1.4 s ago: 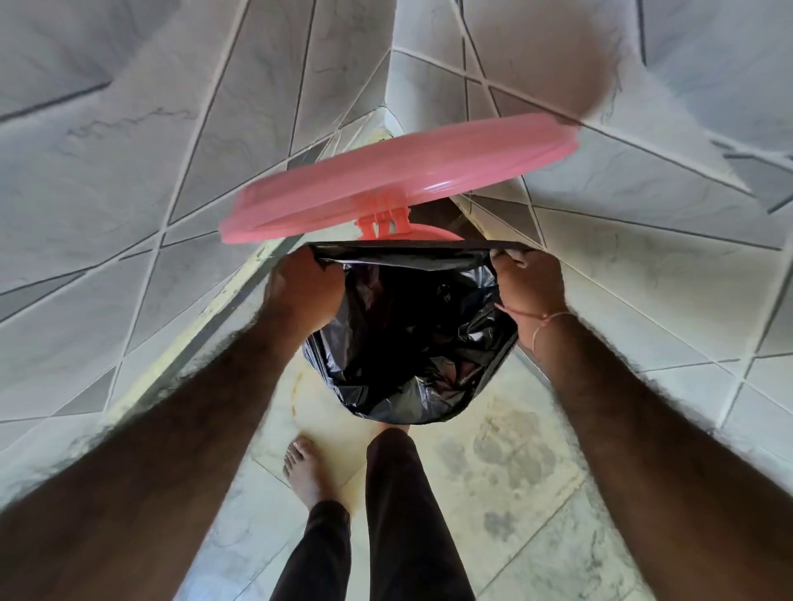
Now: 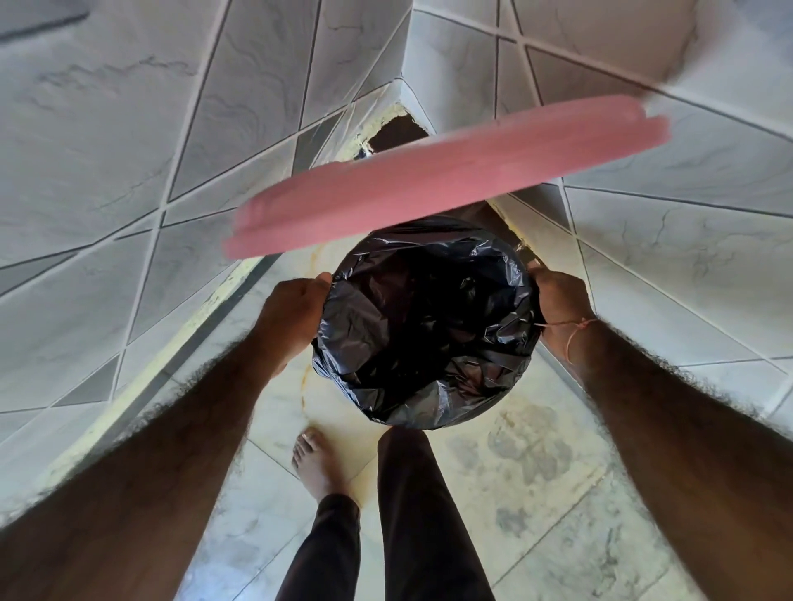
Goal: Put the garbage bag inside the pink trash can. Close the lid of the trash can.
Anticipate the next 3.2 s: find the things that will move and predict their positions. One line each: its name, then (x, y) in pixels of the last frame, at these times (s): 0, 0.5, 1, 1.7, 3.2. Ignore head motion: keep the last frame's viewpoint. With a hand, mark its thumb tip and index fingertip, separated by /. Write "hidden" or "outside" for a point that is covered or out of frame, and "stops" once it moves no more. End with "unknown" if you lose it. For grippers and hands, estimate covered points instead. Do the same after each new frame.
pink trash can lid: (444, 174) (444, 174) (444, 174) (444, 174) (426, 317)
left hand: (328, 269)/(320, 312) (301, 297)/(312, 318) (312, 336)/(332, 350) (315, 369)/(346, 374) (375, 419)/(388, 351)
right hand: (526, 265)/(519, 283) (566, 271)/(529, 294) (520, 310)/(470, 318) (512, 390)/(457, 394) (448, 411)/(443, 341)

